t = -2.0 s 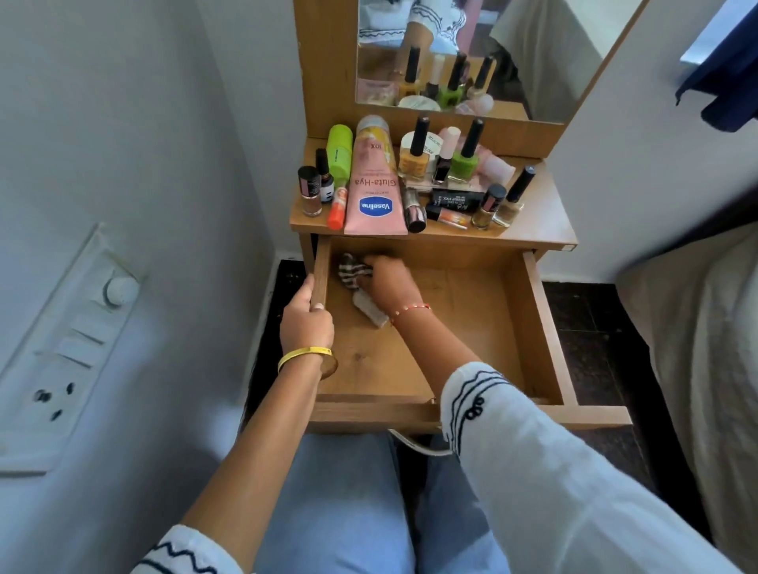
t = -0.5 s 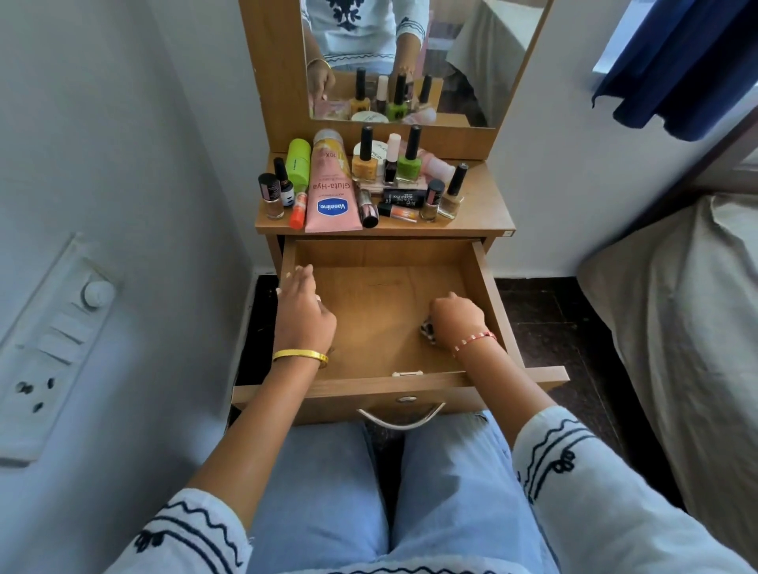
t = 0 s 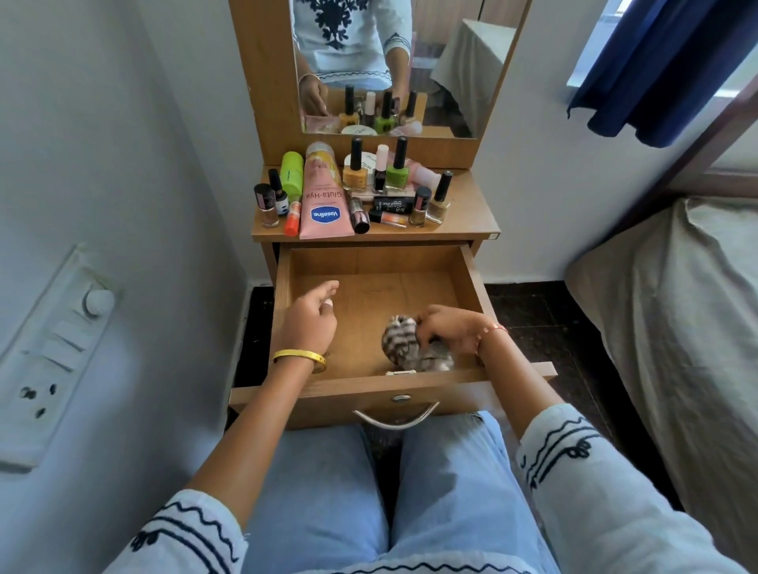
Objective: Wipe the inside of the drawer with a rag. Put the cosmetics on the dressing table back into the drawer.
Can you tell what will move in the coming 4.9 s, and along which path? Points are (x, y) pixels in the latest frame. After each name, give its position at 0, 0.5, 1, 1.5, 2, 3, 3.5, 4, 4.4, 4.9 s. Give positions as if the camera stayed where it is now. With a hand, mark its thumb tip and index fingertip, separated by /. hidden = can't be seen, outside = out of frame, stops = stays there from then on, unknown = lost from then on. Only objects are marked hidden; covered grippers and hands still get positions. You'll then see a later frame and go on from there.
checkered rag: (409, 343) (378, 303) (355, 311) (388, 315) (388, 309) (385, 306) (364, 298) (386, 286) (487, 223) (476, 188)
left hand: (327, 293)/(333, 275) (352, 279)/(368, 285) (341, 284)/(355, 284) (355, 291)/(335, 269) (386, 293)/(384, 284) (366, 291)/(367, 272) (354, 281)/(357, 276) (366, 275)/(365, 272) (426, 243)/(435, 238) (427, 235)/(434, 234)
right hand: (418, 351)/(399, 342) (366, 286)/(368, 276) (361, 299)/(362, 285) (382, 295)/(381, 291) (382, 271)/(378, 248) (384, 280)/(375, 274) (366, 274)/(372, 289) (391, 268)/(388, 270) (493, 215)/(493, 215) (479, 183)/(482, 181)

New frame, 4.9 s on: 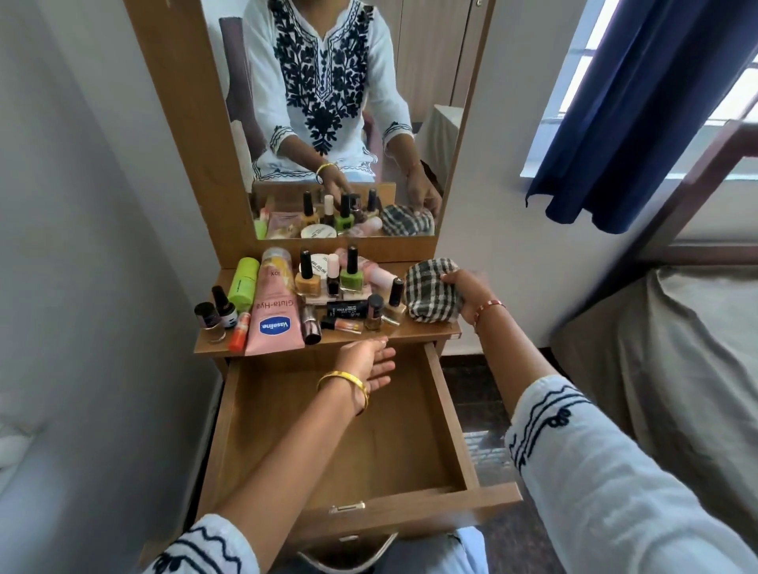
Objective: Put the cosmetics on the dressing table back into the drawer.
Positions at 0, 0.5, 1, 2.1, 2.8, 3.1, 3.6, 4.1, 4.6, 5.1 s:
checkered rag: (431, 291) (415, 278) stops
beige nail polish with tall black cap: (394, 305) (394, 305) (394, 305) (394, 304) (365, 365) (342, 363) (311, 380) (293, 403) (284, 374) (281, 371)
brown nail polish with wide dark cap: (374, 314) (374, 314) (374, 314) (374, 314) (374, 314) (375, 315) (383, 312) (337, 389) (317, 369) (304, 369)
left hand: (381, 343)/(391, 339) (375, 346)/(390, 340) (370, 346)/(384, 341) (345, 356)/(360, 351) (380, 376)/(364, 346) (347, 379)/(349, 361) (318, 391)/(322, 378) (297, 413)/(292, 395) (272, 381)/(272, 362) (261, 372)/(262, 364)
right hand: (437, 281)/(441, 277) (427, 262)/(444, 259) (418, 283)/(424, 261) (394, 297)/(400, 278) (356, 346)/(379, 349) (377, 307)/(384, 315) (373, 313)/(383, 301) (329, 391)/(334, 380) (315, 374)/(314, 363) (299, 371)/(296, 362)

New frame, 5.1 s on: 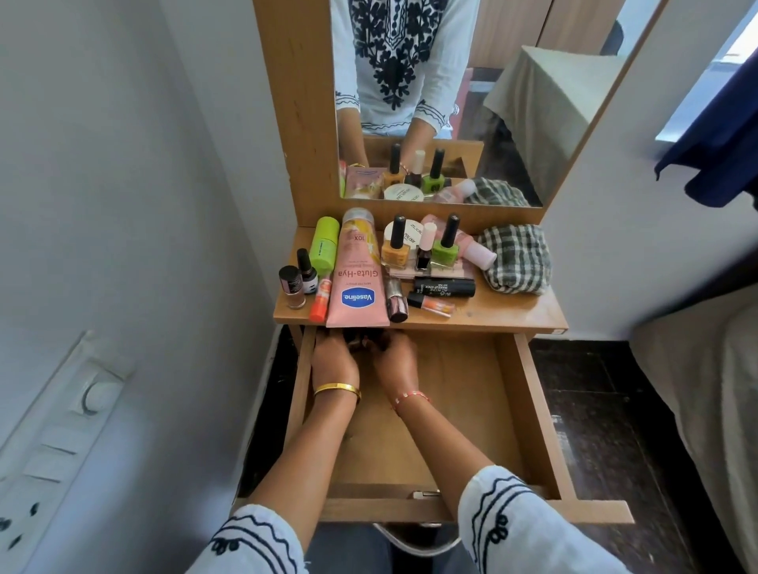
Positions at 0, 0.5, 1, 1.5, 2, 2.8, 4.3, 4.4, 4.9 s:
beige nail polish with tall black cap: (353, 340) (348, 342) (338, 342) (336, 344) (337, 345) hidden (328, 340) stops
brown nail polish with wide dark cap: (375, 340) (369, 341) (364, 340) (363, 339) (360, 343) hidden (355, 337) stops
green nail polish: (445, 247) (445, 247) (445, 247) (445, 247) (445, 247) (446, 245) (316, 359) (316, 362) (329, 372)
silver nail polish with dark cap: (396, 302) (396, 302) (396, 302) (396, 302) (396, 302) (396, 302) (395, 296) (394, 296) (410, 311)
left hand: (336, 340)/(334, 331) (339, 353)/(330, 327) (301, 347)/(311, 327) (312, 356)/(320, 339) (322, 360)/(329, 341) (383, 307)/(398, 297) (337, 364)/(325, 349) (339, 371)/(328, 355) (346, 380)/(336, 363)
right hand: (373, 343)/(370, 333) (364, 346)/(360, 334) (364, 348)/(360, 336) (361, 346)/(355, 338) (365, 353)/(373, 336) (456, 230)/(465, 209) (396, 299)/(407, 297) (394, 299)/(405, 297) (417, 319)/(418, 313)

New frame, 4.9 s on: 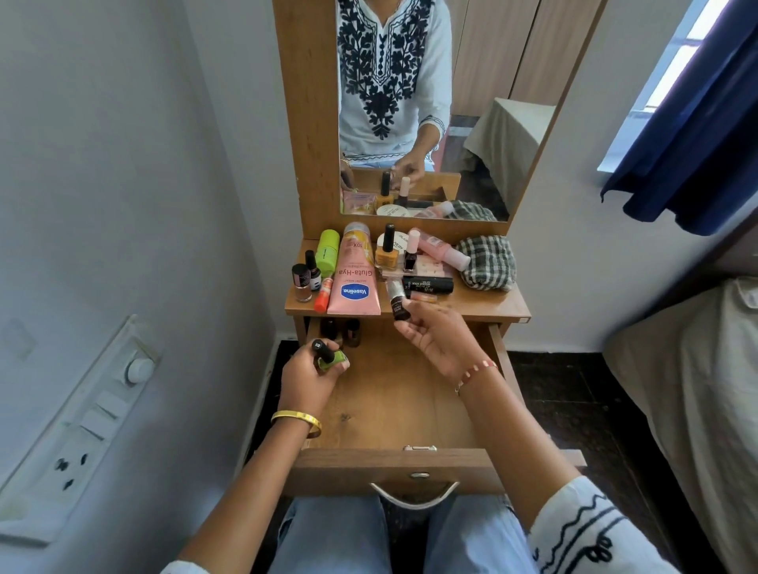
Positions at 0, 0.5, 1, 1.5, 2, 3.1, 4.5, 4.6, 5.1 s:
green nail polish: (329, 357) (335, 364) (338, 367) (335, 353) (339, 353) (343, 350) (330, 353) stops
silver nail polish with dark cap: (398, 301) (397, 341) (394, 351) (378, 349) (365, 349) (368, 353) (351, 341) stops
left hand: (345, 360)/(336, 346) (343, 361)/(338, 352) (344, 364)/(340, 351) (340, 354)/(334, 334) (334, 344)/(341, 334) (340, 346)/(342, 328) (317, 351)/(319, 330) stops
right hand: (403, 303)/(404, 301) (387, 356)/(392, 335) (394, 346)/(378, 347) (374, 350)/(375, 342) (366, 351)/(367, 339) (371, 344)/(367, 346) (352, 352)/(356, 336) stops

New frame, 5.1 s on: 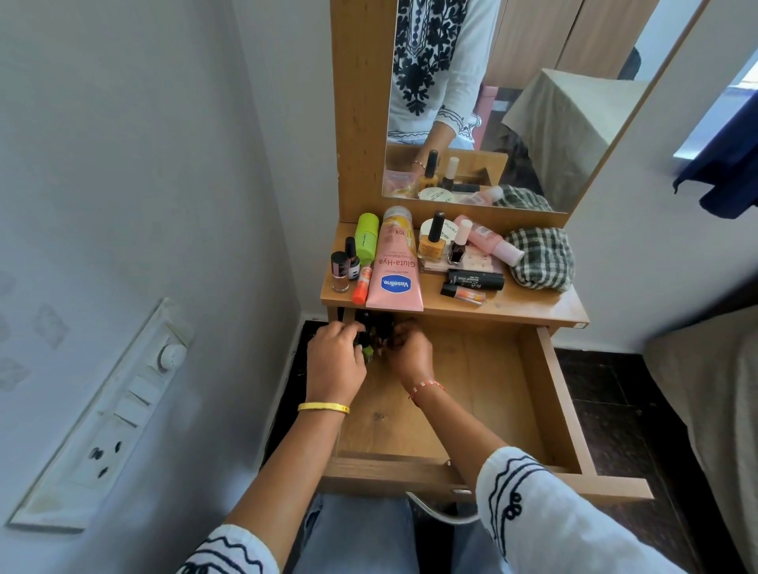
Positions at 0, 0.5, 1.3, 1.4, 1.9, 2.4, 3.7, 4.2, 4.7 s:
black cosmetic tube: (475, 279) (475, 279) (474, 280) (475, 281) (482, 290) (446, 325) (435, 342) (461, 351) (470, 339)
peach lip gloss with black cap: (463, 293) (463, 293) (463, 293) (463, 293) (463, 293) (463, 293) (477, 340) (500, 339) (504, 340)
left hand: (358, 342)/(359, 319) (375, 338)/(380, 323) (408, 337)/(414, 325) (412, 336)/(419, 324) (455, 317)/(443, 290) (427, 323)/(429, 310) (441, 364)/(438, 338) (471, 371)/(461, 355) (478, 352)/(469, 335)
right hand: (387, 349)/(395, 331) (444, 318)/(443, 313) (494, 288)/(494, 265) (495, 288)/(497, 266) (508, 294)/(493, 294) (472, 311)/(479, 301) (474, 345)/(472, 340) (497, 347)/(497, 345) (509, 341)/(499, 335)

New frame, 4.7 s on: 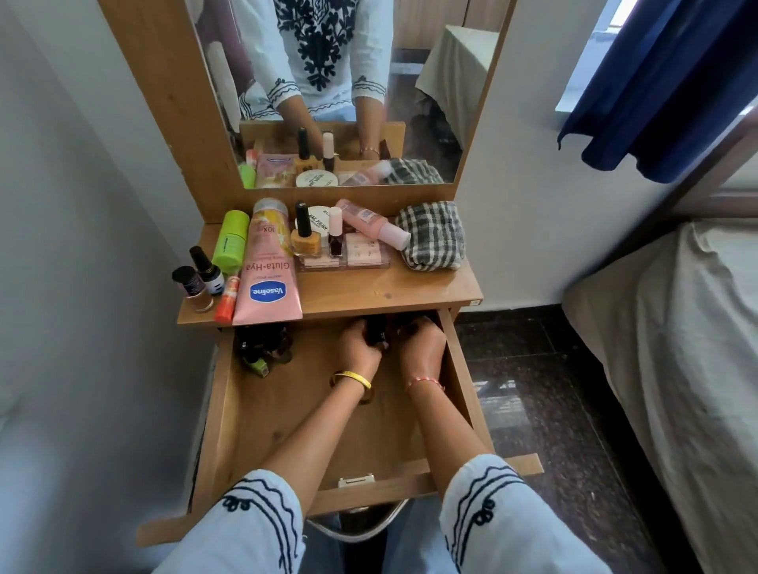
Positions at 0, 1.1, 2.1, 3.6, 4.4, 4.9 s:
black cosmetic tube: (375, 331) (390, 328) (383, 334) stops
orange-yellow nail polish: (306, 236) (306, 236) (306, 237) (284, 341) (273, 383) (264, 379)
dark nail polish with pale pink cap: (335, 233) (335, 233) (334, 233) (320, 340) (284, 368) (279, 366)
left hand: (384, 344)/(375, 327) (379, 345)/(377, 323) (286, 259)/(288, 239) (276, 341)/(266, 315) (256, 375)/(265, 364) (241, 366)/(250, 352)
right hand: (413, 328)/(403, 323) (398, 344)/(408, 328) (333, 243)/(348, 217) (326, 340)/(321, 324) (285, 366)/(285, 358) (280, 361)/(281, 349)

